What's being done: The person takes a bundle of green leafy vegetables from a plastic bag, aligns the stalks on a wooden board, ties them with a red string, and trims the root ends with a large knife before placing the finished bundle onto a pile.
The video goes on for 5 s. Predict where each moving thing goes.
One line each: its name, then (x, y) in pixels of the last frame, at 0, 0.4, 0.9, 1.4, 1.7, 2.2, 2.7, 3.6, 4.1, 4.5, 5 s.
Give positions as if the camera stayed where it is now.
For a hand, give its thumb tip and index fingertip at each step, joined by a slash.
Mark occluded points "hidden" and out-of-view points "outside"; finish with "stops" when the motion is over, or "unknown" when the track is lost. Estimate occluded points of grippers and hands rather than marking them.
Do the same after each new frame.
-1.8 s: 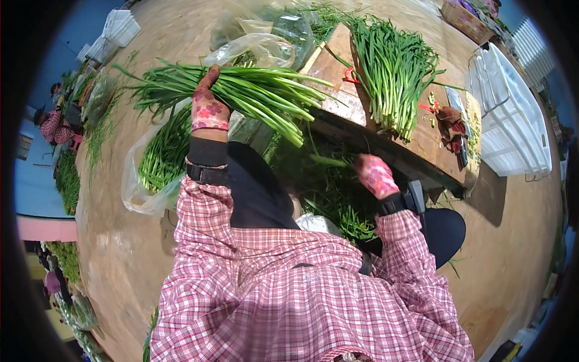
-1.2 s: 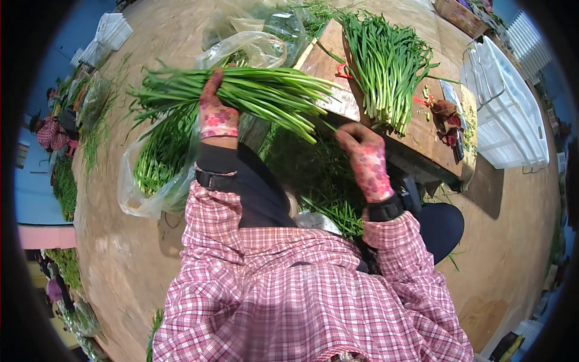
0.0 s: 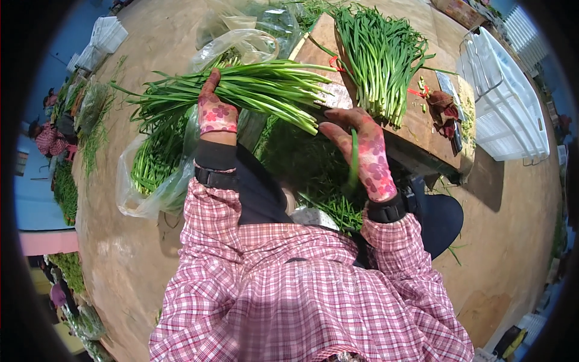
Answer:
small bunch of garlic chives: (232, 89) (234, 91) (241, 88) (255, 90) (252, 90) (243, 91) (247, 96) (234, 84) (319, 92) (317, 102) (315, 99)
left hand: (214, 69)/(223, 65) (218, 72)/(226, 67) (225, 68)/(229, 62) (227, 68)/(241, 63) (228, 68)/(241, 64) (222, 71)/(233, 67) (228, 71)/(239, 67) (254, 76)/(264, 72) (286, 88)/(297, 85) (307, 115)/(347, 121) (326, 135)/(339, 133)
right hand: (325, 132)/(335, 117) (338, 127)/(336, 124) (308, 126)/(311, 128) (331, 124)/(328, 112) (332, 130)/(333, 126) (357, 140)/(355, 134) (333, 144)/(333, 142) (295, 159)/(320, 98) (324, 154)/(316, 145) (357, 144)/(358, 158) (346, 137)/(345, 138)

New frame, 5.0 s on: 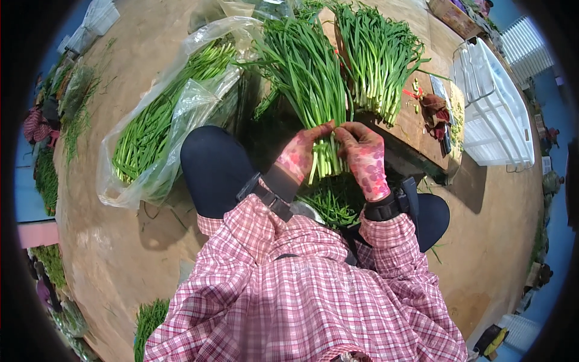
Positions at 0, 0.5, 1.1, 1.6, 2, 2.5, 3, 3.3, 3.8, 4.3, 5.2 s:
left hand: (321, 127)/(333, 127) (327, 129)/(334, 124) (323, 120)/(336, 121) (320, 122)/(336, 123) (311, 118)/(329, 120) (314, 118)/(327, 116) (314, 121)/(327, 119) (315, 120)/(324, 119) (324, 130)/(338, 132) (333, 135)/(341, 134) (331, 127)/(339, 125)
right hand: (342, 132)/(339, 132) (336, 152)/(335, 156) (336, 142)/(338, 139) (385, 165)/(391, 154) (359, 139)/(360, 127) (339, 190)/(344, 186) (340, 153)/(343, 149) (340, 150)/(343, 145) (335, 149)/(339, 149) (415, 181)/(419, 179) (375, 154)/(374, 154)

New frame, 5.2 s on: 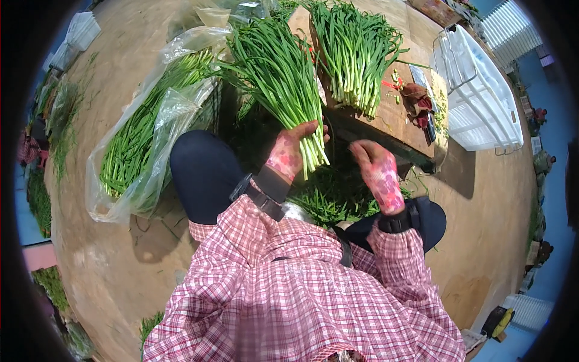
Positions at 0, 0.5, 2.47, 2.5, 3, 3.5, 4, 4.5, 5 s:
small bunch of garlic chives: (285, 89) (284, 81) (299, 93) (298, 92) (289, 90) (286, 93) (292, 43) (367, 53) hidden
left hand: (311, 125)/(319, 122) (310, 132)/(314, 127) (296, 121)/(327, 107) (299, 121)/(328, 108) (317, 130)/(321, 119) (312, 138)/(319, 123) (315, 79)/(333, 65) (357, 23)/(346, 15) (376, 80)/(380, 80)
right hand: (357, 148)/(357, 147) (299, 158)/(310, 134) (346, 144)/(358, 125) (342, 142)/(355, 125) (324, 183)/(330, 165) (307, 177)/(311, 163) (311, 158)/(324, 132) (359, 86)/(353, 90) (367, 84)/(358, 89)

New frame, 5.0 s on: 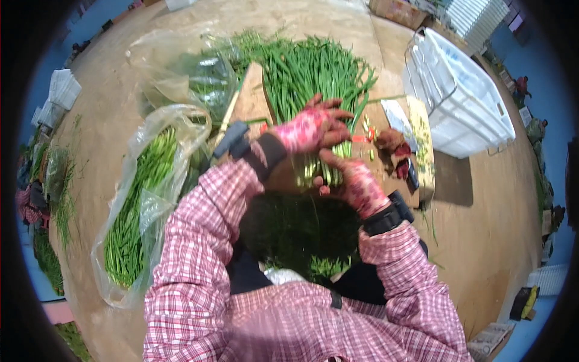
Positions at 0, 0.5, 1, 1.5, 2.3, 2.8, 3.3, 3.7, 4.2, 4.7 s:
large bundle of garlic chives: (315, 100) (315, 100) (315, 100) (318, 111) (326, 108) (295, 122) (299, 113) (290, 112) (278, 107) (287, 114)
red string: (359, 138) (359, 138) (357, 139) (345, 129) (319, 108) (313, 139) (339, 142) (338, 133) (337, 121) (332, 133)
left hand: (343, 146)/(348, 141) (343, 137)/(347, 131) (343, 140)/(344, 136) (335, 118)/(339, 97) (317, 114)/(315, 112) (317, 145)/(314, 146) (335, 148)/(333, 145) (330, 130)/(336, 125) stops
right hand: (329, 161)/(322, 166) (318, 208)/(316, 209) (368, 136)/(375, 137) (362, 126)/(358, 119) (359, 105)/(354, 104) (326, 105)/(319, 108) (352, 119)/(346, 115) (344, 131)/(341, 122) (346, 129)/(344, 126) (341, 136)/(337, 131)

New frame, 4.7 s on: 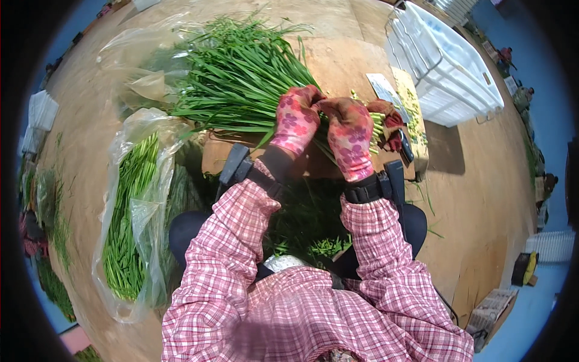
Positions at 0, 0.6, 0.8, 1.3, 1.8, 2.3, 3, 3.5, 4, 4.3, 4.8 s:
large bundle of garlic chives: (270, 95) (265, 88) (264, 84) (265, 89) (264, 89) (265, 89) (269, 92) (267, 93) (268, 89) (267, 90) (267, 85)
red string: (319, 110) (326, 108) (327, 107) (334, 105) (321, 106) (318, 110) (328, 111) (327, 115) (327, 109) (324, 105) (313, 126)
left hand: (318, 103)/(319, 99) (321, 107)/(320, 102) (326, 101)/(322, 100) (322, 115)/(324, 108) (320, 110)/(319, 98) (320, 113)/(313, 101) (327, 111)/(324, 114) (327, 113)/(325, 115) (329, 103)/(327, 96) (325, 110)/(327, 90) (324, 96)/(324, 77)
right hand: (330, 112)/(325, 107) (327, 129)/(321, 121) (326, 129)/(319, 123) (336, 109)/(339, 100) (325, 106)/(330, 103) (329, 104)/(331, 103) (330, 104)/(331, 103) (328, 103)/(331, 103) (331, 110)/(334, 108) (331, 100)/(338, 97) (330, 113)/(325, 108)

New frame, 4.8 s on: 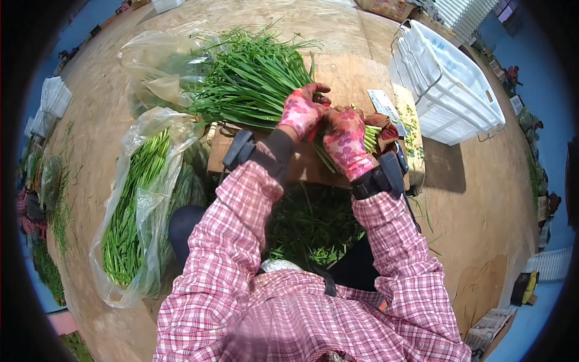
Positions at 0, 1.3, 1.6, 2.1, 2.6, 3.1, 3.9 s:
large bundle of garlic chives: (273, 95) (275, 98) (275, 96) (285, 100) (293, 99) (289, 95) (293, 99)
red string: (313, 134) (323, 115) (328, 113) hidden hidden hidden hidden
left hand: (324, 108)/(325, 90) (323, 118)/(320, 113) (323, 112)/(318, 101) (331, 123)/(337, 108) (327, 142)/(359, 103) (321, 135)/(358, 103) (328, 130)/(364, 105)
right hand: (328, 123)/(324, 118) (324, 112)/(317, 104) (335, 111)/(337, 110) (392, 137)/(395, 132) (398, 154)/(406, 142) (341, 157)/(341, 156) (389, 152)/(404, 132)

